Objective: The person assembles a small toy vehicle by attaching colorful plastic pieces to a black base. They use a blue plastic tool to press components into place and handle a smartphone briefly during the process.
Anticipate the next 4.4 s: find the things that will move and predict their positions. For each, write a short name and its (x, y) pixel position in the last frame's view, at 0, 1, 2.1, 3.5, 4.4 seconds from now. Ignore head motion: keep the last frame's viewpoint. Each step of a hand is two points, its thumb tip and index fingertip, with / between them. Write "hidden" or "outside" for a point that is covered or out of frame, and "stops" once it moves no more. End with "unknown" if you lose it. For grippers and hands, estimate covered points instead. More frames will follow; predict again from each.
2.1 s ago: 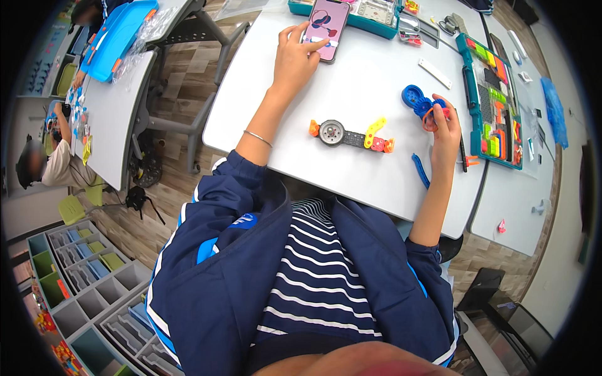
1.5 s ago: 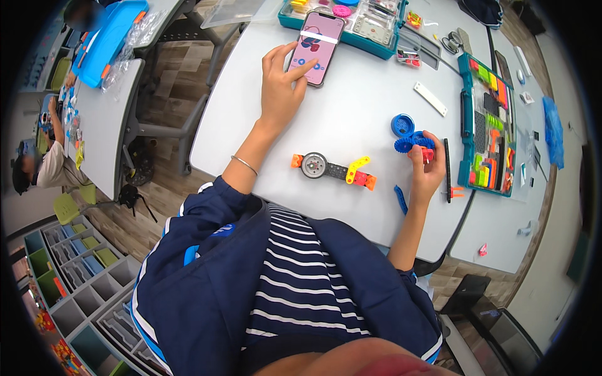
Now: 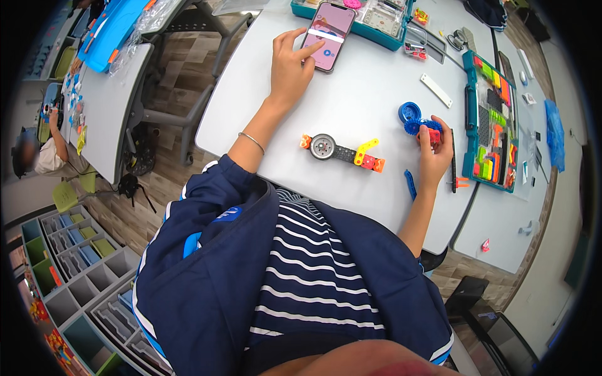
blue gear assembly with red hub and orange band: (426, 130) (414, 122) (387, 115) (355, 144) (338, 162)
left hand: (307, 57)/(327, 43) (309, 111)/(317, 92) unknown
right hand: (422, 126)/(432, 118) (401, 130)/(421, 115) (376, 120)/(396, 106) (339, 161)/(379, 127) (336, 193)/(362, 157)

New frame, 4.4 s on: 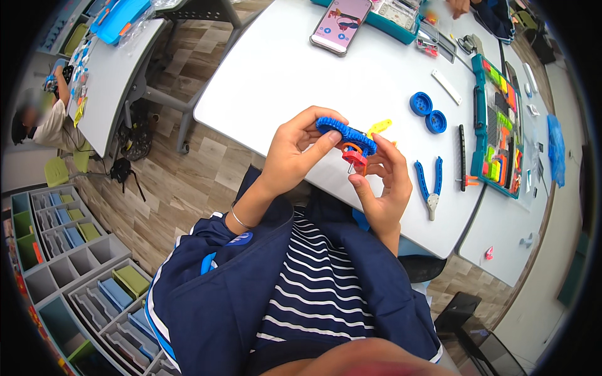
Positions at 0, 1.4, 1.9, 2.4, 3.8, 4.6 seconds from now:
blue gear assembly with red hub and orange band: (348, 139) (344, 142) (352, 143) (383, 146) (365, 183) (372, 176)
left hand: (337, 134)/(343, 121) (332, 139)/(338, 122) (339, 142)/(345, 125) (364, 149)/(380, 116) (345, 178)/(350, 171) (353, 171)/(359, 161)
right hand: (342, 175)/(374, 137) (340, 174)/(369, 137) (351, 175)/(379, 136) (350, 174)/(379, 133) (362, 184)/(378, 166) (381, 179)/(391, 168)

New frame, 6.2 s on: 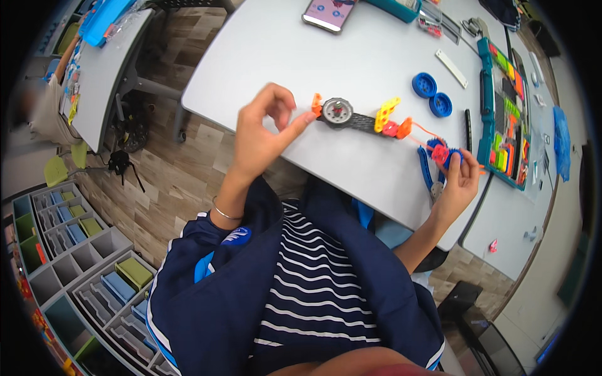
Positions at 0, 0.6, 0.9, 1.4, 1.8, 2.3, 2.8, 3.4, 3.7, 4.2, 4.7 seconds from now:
blue gear assembly with red hub and orange band: (443, 155) (440, 156) (473, 151) (445, 141) stops
gray wheel with black tire: (337, 112) (359, 122) (342, 108) (344, 109) (344, 113) (343, 115) (339, 105) (307, 70) (307, 71) (312, 74) (312, 74)
black perforated base with orange ends: (363, 122) (382, 132) (368, 115) (369, 114) (369, 116) (367, 119) (364, 117) (360, 116) (360, 117) (360, 118) (353, 116)
yellow angled plastic pieces: (386, 113) (403, 120) (392, 103) (393, 104) (392, 105) (390, 107) (387, 107) (390, 106) (390, 106) (390, 107) (375, 102)
left hand: (310, 119)/(297, 110) (358, 142)/(359, 97) (344, 130)/(345, 97) (344, 130)/(348, 98) (346, 133)/(352, 103) (348, 134)/(353, 103) (348, 125)/(347, 87) (317, 84)/(312, 57) (317, 85)/(310, 55) (316, 90)/(307, 54) (343, 120)/(347, 91)
right hand: (455, 154)/(459, 150) (455, 156)/(461, 146) (480, 159)/(484, 157) (461, 149)/(469, 146) (396, 122)/(409, 114) (389, 123)/(398, 119) (384, 120)/(396, 114) (380, 123)/(395, 114) unknown

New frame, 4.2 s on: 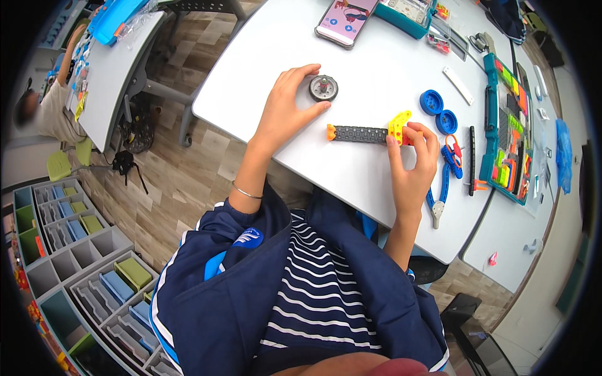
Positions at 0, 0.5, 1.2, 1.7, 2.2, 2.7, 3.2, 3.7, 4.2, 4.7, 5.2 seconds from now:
black perforated base with orange ends: (369, 134) (365, 133) (381, 152) (392, 140) (397, 123) (391, 123) (387, 123) (397, 124) (385, 109) (385, 115) (389, 123)
yellow angled plastic pieces: (399, 125) (386, 121) (363, 145) (369, 138) (375, 132) (367, 137) (367, 131) (376, 132) (416, 165) (466, 187) (454, 192)
left hand: (326, 104)/(319, 67) (352, 135)/(357, 106) (367, 151)/(371, 113) (356, 146)/(369, 110) (360, 142)/(370, 114) (364, 129)/(366, 115) (358, 129)/(365, 113) (367, 132)/(366, 118) (353, 116)/(350, 107) (351, 114)/(350, 109) (356, 122)/(358, 113)
right hand: (390, 139)/(402, 132) (392, 138)/(396, 126) (385, 147)/(379, 135) (377, 146)/(385, 124) (372, 139)/(381, 131) (374, 137)/(371, 131) (384, 142)/(379, 137) (372, 135)/(381, 132) (407, 162)/(408, 149) (458, 187)/(463, 188) (482, 187)/(479, 190)

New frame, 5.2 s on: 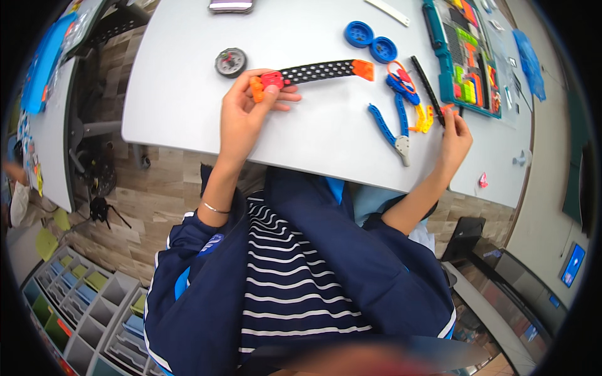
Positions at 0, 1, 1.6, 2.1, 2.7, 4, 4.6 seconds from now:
black perforated base with orange ends: (312, 71) (305, 70) (305, 70) (305, 70) (305, 70) (320, 85) (330, 83)
black perforated plate: (428, 89) (419, 62) (367, 88) (300, 96) (276, 42) (307, 10) (307, 10)
small orange stick: (448, 111) (407, 111) (359, 121) (302, 137) (282, 143) (324, 102) (303, 92)
left hand: (277, 83)/(278, 73) (219, 11)/outside (321, 133)/(323, 95) (292, 118)/(284, 109) (261, 93)/(271, 92) (289, 105)/(269, 67) (289, 110)/(293, 86)
right hand: (448, 109)/(447, 113) (415, 86)/(410, 83) (351, 108)/(350, 100) (320, 138)/(317, 149) (300, 140)/(292, 163) (317, 100)/(315, 90) (308, 97)/(305, 90)

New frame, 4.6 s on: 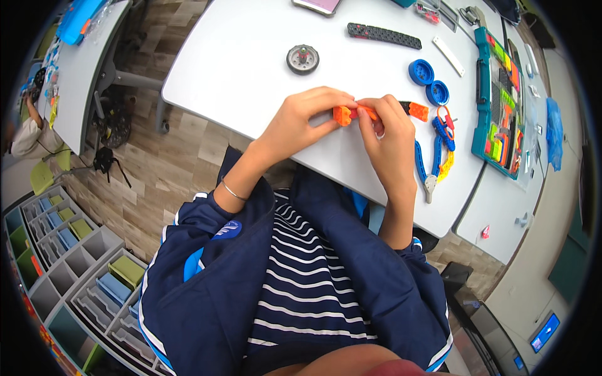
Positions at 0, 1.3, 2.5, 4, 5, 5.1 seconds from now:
black perforated base with orange ends: (386, 108) (383, 109) (381, 113) (370, 128) (379, 122) (382, 118)
small orange stick: (369, 112) (365, 118) (358, 119) (398, 114) (378, 97) (378, 97)
right hand: (363, 115)/(362, 107) (364, 126)/(368, 116) (352, 125)/(356, 114) (389, 110)/(390, 104) (423, 105)/(425, 99) (433, 104)/(434, 100)

